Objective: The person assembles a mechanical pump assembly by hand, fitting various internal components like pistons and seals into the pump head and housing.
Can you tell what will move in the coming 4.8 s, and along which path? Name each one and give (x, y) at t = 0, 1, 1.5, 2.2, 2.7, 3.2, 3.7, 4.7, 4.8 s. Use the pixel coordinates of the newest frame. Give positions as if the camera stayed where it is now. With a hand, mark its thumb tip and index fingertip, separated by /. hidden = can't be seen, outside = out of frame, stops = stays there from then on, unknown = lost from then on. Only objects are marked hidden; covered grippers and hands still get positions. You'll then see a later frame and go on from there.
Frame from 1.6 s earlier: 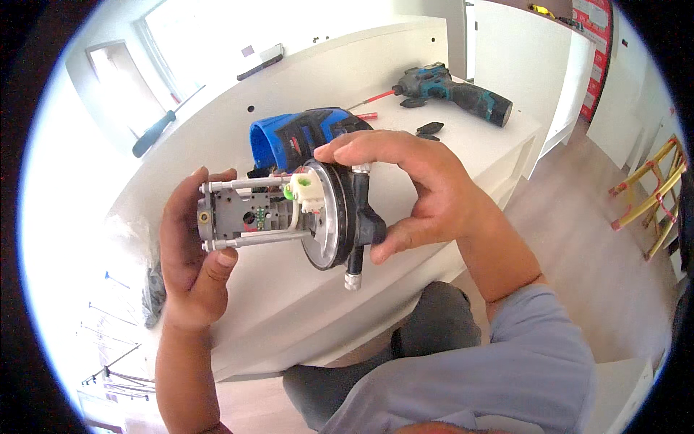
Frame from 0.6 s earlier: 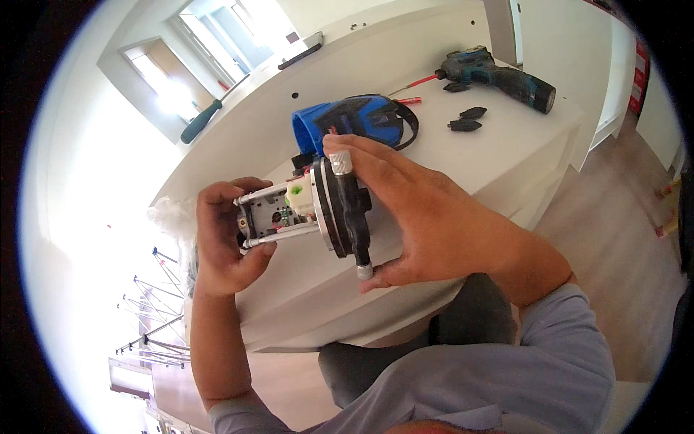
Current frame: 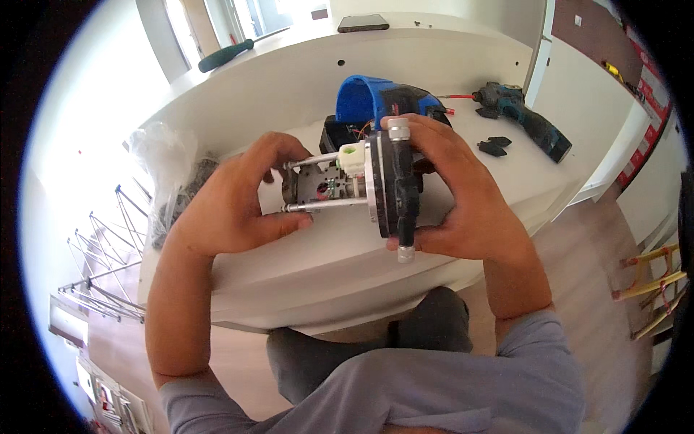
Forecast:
metal pump assembly with black round base: (363, 184) (379, 186) (386, 190) (386, 190) (385, 184) (394, 181) (399, 184) (393, 185) (391, 186)
thin black seal ring: (381, 184) (360, 193) (334, 192) (359, 211) (362, 210) (361, 198) (362, 203) (365, 207) (364, 208)
left hand: (298, 225)/(297, 157) (360, 238)/(362, 128) (335, 226)/(350, 123) (379, 238)/(378, 124) (374, 229)/(382, 124) (383, 224)/(394, 124) (389, 239)/(391, 118) (378, 232)/(389, 123) (380, 232)/(389, 123)
right hand: (395, 238)/(390, 124) (400, 239)/(401, 118) (407, 245)/(401, 136) (407, 237)/(401, 130) (408, 236)/(407, 125) (412, 233)/(420, 120) (408, 241)/(422, 120) (405, 243)/(409, 129) (403, 242)/(408, 135)

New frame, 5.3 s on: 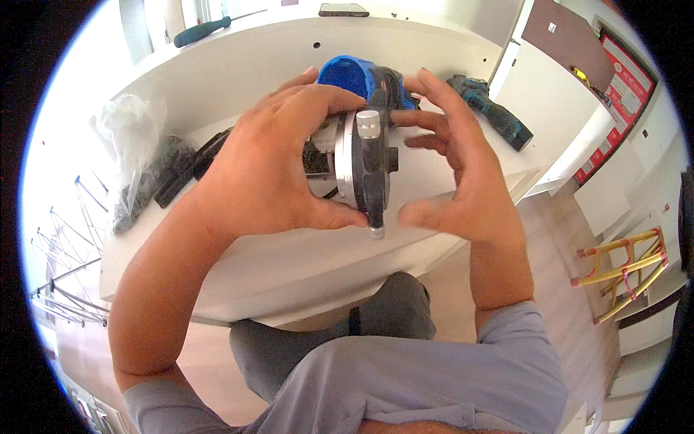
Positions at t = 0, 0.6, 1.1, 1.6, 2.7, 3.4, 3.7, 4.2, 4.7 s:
metal pump assembly with black round base: (345, 161) (363, 159) (357, 155) (360, 154) (353, 154) (344, 155) (349, 158) (351, 160) (338, 172)
left hand: (345, 206)/(350, 102) (351, 205)/(362, 101) (349, 202)/(357, 100) (352, 198)/(357, 97) (349, 205)/(351, 95) (341, 204)/(341, 103) (343, 213)/(343, 104) (335, 230)/(334, 96) (312, 259)/(313, 108)
right hand: (395, 218)/(420, 76) (369, 229)/(376, 95) (375, 227)/(369, 138) (373, 248)/(385, 94) (397, 196)/(398, 87) (361, 229)/(391, 93) (376, 229)/(388, 94) (378, 237)/(384, 107) (354, 251)/(395, 141)

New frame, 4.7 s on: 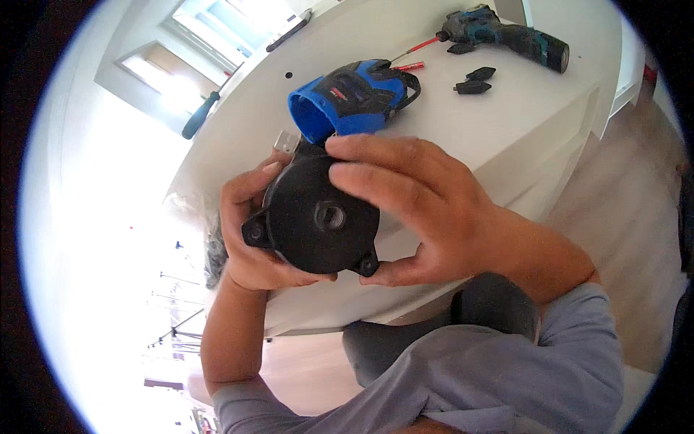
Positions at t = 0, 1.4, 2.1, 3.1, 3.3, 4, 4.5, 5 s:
metal pump assembly with black round base: (317, 210) (316, 218) (320, 223) (324, 223) (327, 222) (330, 217) (321, 212) (306, 210)
left hand: (333, 286)/(269, 167) (327, 288)/(269, 176) (315, 278)/(265, 163) (327, 293)/(279, 180) (328, 293)/(285, 184) (334, 281)/(292, 181) (318, 258)/(293, 172) (286, 304)/(241, 211)
right hand: (375, 270)/(335, 170) (395, 212)/(353, 128) (401, 195)/(365, 156) (402, 199)/(377, 175) (399, 200)/(379, 175) (400, 209)/(378, 172) (389, 205)/(366, 171) (312, 161)/(316, 146)

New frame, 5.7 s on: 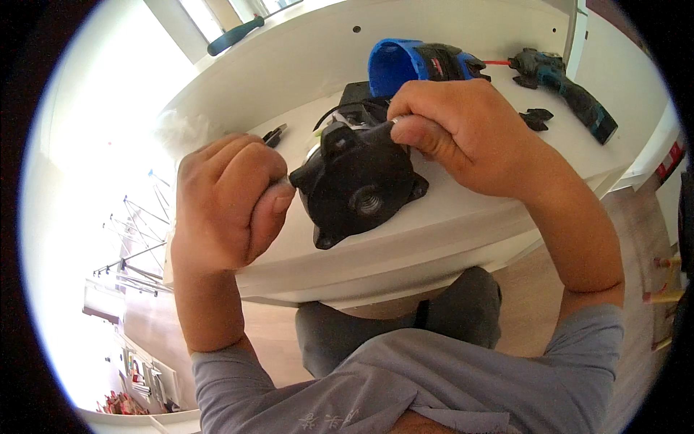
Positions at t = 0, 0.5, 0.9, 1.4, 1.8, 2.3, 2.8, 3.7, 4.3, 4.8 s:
thin black seal ring: (343, 117) (352, 114) (371, 119) (373, 116) (376, 120) (379, 124) (382, 129) (375, 118) stops
left hand: (303, 187)/(267, 177) (286, 162)/(278, 175) (274, 149)/(280, 173) (288, 160)/(284, 166) (295, 164)/(284, 162) (250, 152)/(272, 151) (236, 133)/(265, 137) (219, 83)/(254, 100) (282, 84)/(304, 86) (309, 101)/(334, 104)
right hand: (390, 135)/(403, 124) (386, 139)/(402, 127) (384, 139)/(399, 122) (388, 141)/(406, 133) (386, 133)/(407, 133) (403, 132)/(403, 109) (400, 128)/(400, 106) (423, 93)/(414, 81) (429, 35)/(428, 9) (443, 170)/(403, 25)

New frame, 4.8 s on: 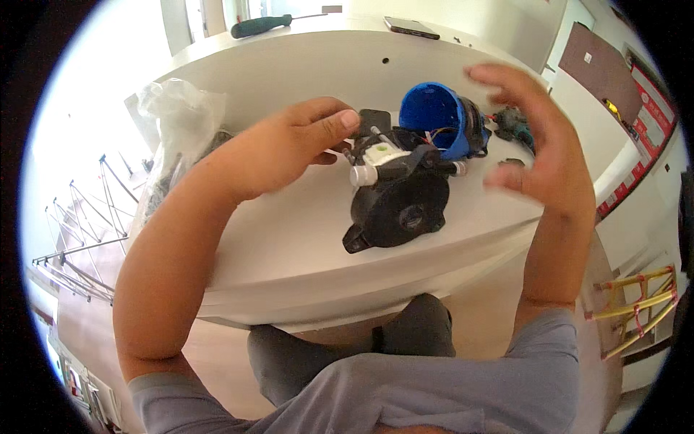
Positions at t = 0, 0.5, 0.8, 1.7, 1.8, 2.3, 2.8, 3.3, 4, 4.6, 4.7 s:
metal pump assembly with black round base: (396, 193) (392, 190) (389, 192) (407, 191) (407, 189) (388, 184) (399, 183) (395, 185) (378, 176) (356, 181) (356, 182)
blue and black housing: (442, 120) (439, 121) (438, 124) (440, 116) (438, 112) (434, 105) (432, 128) (440, 132) (440, 146) stops
thin black seal ring: (396, 143) (393, 144) (392, 147) (386, 168) (390, 170) (383, 169) (392, 174) (392, 183) (388, 180) (365, 185) (366, 184)
left hand: (351, 116)/(357, 125) (335, 173)/(345, 145) (336, 180)/(344, 150) (338, 146)/(347, 134) (337, 138)/(347, 127) (316, 112)/(345, 101) (320, 125)/(345, 119) (317, 142)/(354, 137) (375, 182)/(324, 67) (343, 208)/(323, 143) (339, 201)/(322, 140)
right hand: (472, 200)/(466, 82) (463, 164)/(440, 81) (461, 160)/(442, 83) (456, 140)/(449, 74) (455, 136)/(449, 71) (454, 123)/(451, 69) (458, 141)/(450, 89) (465, 150)/(452, 89) (454, 131)/(442, 87) (453, 153)/(449, 103) (454, 168)/(446, 98)

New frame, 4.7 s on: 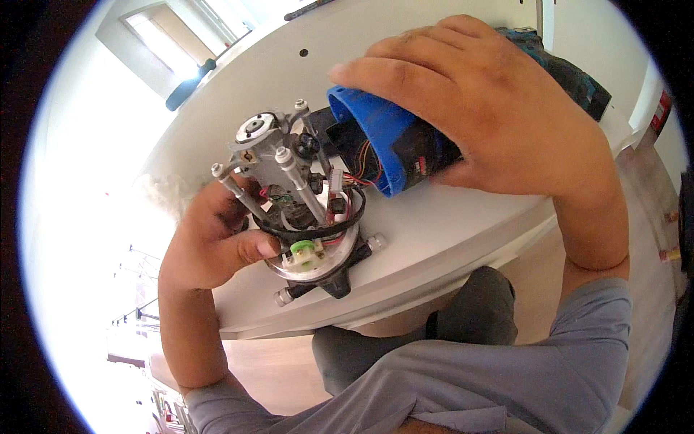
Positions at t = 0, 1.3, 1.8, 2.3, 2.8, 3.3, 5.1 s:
metal pump assembly with black round base: (299, 214) (297, 214) (298, 217) (319, 221) (296, 222) (318, 216) (319, 221)
blue and black housing: (390, 137) (403, 125) (410, 133) (333, 111) stops
thin black seal ring: (310, 213) (302, 211) (310, 208) (327, 190) (299, 236) (299, 236) (304, 220)
left hand: (270, 250)/(272, 173) (242, 234)/(266, 147) (258, 236)/(291, 148) (287, 203)/(307, 136) (256, 220)/(270, 193) (297, 268)/(297, 240) (318, 288)/(311, 162)
right hand: (430, 145)/(348, 76) (450, 153)/(351, 58) (462, 176)/(368, 72) (315, 171)/(295, 92) (303, 165)/(280, 124) (304, 158)/(272, 135) (345, 232)/(270, 244)

